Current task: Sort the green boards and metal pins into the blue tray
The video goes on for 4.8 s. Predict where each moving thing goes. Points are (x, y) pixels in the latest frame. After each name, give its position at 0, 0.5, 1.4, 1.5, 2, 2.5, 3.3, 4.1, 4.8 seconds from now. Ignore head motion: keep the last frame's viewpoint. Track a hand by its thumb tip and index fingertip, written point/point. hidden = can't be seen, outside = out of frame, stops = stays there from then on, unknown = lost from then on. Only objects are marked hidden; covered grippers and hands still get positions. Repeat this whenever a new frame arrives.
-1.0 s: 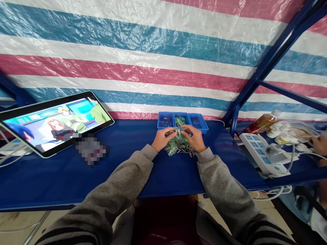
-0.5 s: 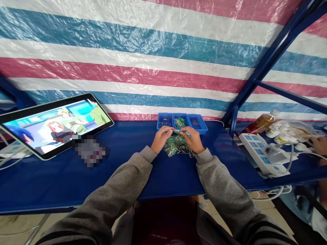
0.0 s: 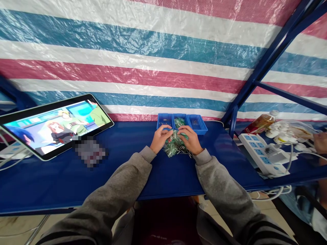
small clear bag with green board: (175, 135) (177, 133) (175, 135) (175, 135) (174, 135) (175, 134) (174, 137) (180, 123) (180, 123)
left hand: (173, 131)/(172, 129) (175, 134)/(172, 125) (173, 133)/(174, 131) (175, 135)/(174, 130) (171, 131)/(172, 133) (173, 133)/(171, 126) (168, 128)/(168, 136) (167, 131)/(167, 136) (176, 156)/(175, 147)
right hand: (179, 134)/(177, 134) (183, 130)/(180, 126) (178, 135)/(175, 133) (178, 134)/(177, 135) (178, 135)/(176, 134) (179, 135)/(175, 129) (177, 137)/(178, 139) (186, 131)/(185, 130) (186, 132)/(185, 132)

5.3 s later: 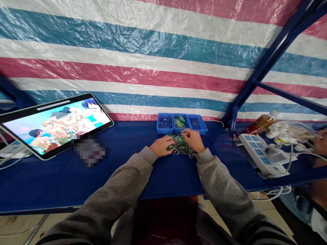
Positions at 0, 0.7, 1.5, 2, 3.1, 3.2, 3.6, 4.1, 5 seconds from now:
left hand: (173, 149)/(175, 146) (174, 136)/(174, 134) (174, 135)/(172, 135) (172, 133)/(173, 133) (175, 137)/(173, 133) (175, 136)/(172, 132) (174, 135)/(172, 129) (168, 128)/(172, 134) (176, 137)/(173, 136)
right hand: (182, 134)/(182, 135) (179, 134)/(176, 134) (176, 136)/(175, 135) (178, 135)/(177, 136) (177, 135)/(179, 133) (177, 135)/(179, 132) (180, 134)/(176, 128) (179, 133)/(178, 133) (178, 133)/(178, 133)

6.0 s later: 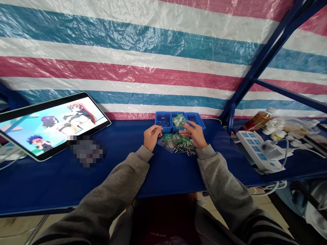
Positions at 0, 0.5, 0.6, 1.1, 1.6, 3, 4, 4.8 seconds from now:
left hand: (162, 126)/(163, 131) (167, 137)/(167, 135) (169, 140)/(169, 136) (170, 142)/(170, 136) (171, 134)/(169, 138) (173, 137)/(167, 144) (171, 133)/(166, 140) (169, 132)/(171, 130)
right hand: (184, 124)/(184, 124) (180, 134)/(181, 134) (176, 140)/(177, 135) (175, 138)/(174, 136) (177, 130)/(174, 132) (176, 133)/(173, 129) (177, 134)/(172, 131) (177, 132)/(174, 133)

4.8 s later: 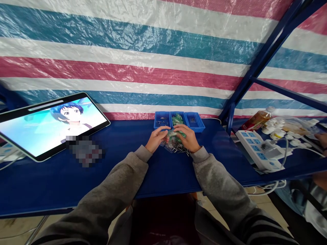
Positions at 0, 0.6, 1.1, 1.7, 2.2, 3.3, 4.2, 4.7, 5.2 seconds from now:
small clear bag with green board: (172, 136) (173, 139) (171, 136) (172, 135) (178, 120) stops
left hand: (169, 131)/(171, 130) (174, 137)/(173, 143) (163, 127)/(164, 141) (172, 135)/(169, 135) (160, 126)/(162, 134) (168, 140)/(170, 136) (168, 140)/(170, 136) (173, 136)/(174, 135) (173, 136)/(173, 139)
right hand: (176, 132)/(173, 132) (175, 133)/(173, 130) (175, 133)/(173, 133) (174, 132)/(175, 133) (184, 123)/(185, 121) (171, 146)/(174, 141) (176, 137)/(177, 140) (178, 130)/(177, 133) (174, 132)/(174, 134)

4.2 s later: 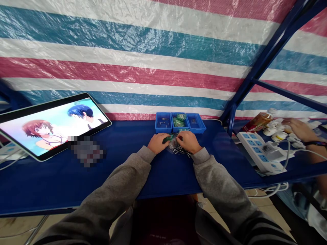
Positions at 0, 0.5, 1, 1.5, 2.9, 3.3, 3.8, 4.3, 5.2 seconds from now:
small clear bag with green board: (172, 139) (173, 138) (174, 138) (174, 139) (173, 138) (172, 136) (172, 138) (173, 138) (179, 121)
left hand: (169, 141)/(171, 137) (175, 137)/(175, 136) (174, 137)/(174, 140) (174, 137)/(174, 137) (171, 133)/(169, 139) (170, 132)/(173, 131) (172, 135)/(170, 140) (172, 135)/(170, 136) (166, 130)/(167, 132)
right hand: (177, 138)/(178, 141) (179, 131)/(178, 134) (175, 133)/(176, 135) (174, 134)/(176, 137) (176, 136)/(171, 133) (175, 134)/(175, 136) (175, 136)/(172, 135) (175, 134)/(176, 136) (195, 121)/(195, 122)

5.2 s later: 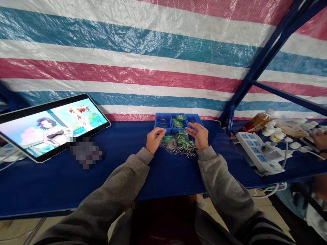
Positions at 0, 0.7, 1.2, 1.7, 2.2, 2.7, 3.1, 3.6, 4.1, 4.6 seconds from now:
left hand: (166, 131)/(166, 132) (166, 141)/(170, 138) (167, 139)/(169, 138) (167, 139)/(169, 138) (169, 136)/(170, 135) (171, 135)/(170, 137) (173, 136)/(172, 138) (172, 135)/(169, 142) (173, 136)/(170, 139) (171, 135)/(171, 135)
right hand: (195, 122)/(195, 123) (171, 149)/(174, 142) (174, 140)/(173, 141) (171, 147)/(171, 141) (174, 136)/(173, 134) (174, 133)/(174, 132) (174, 135)/(174, 137) (171, 138)/(173, 141) stops

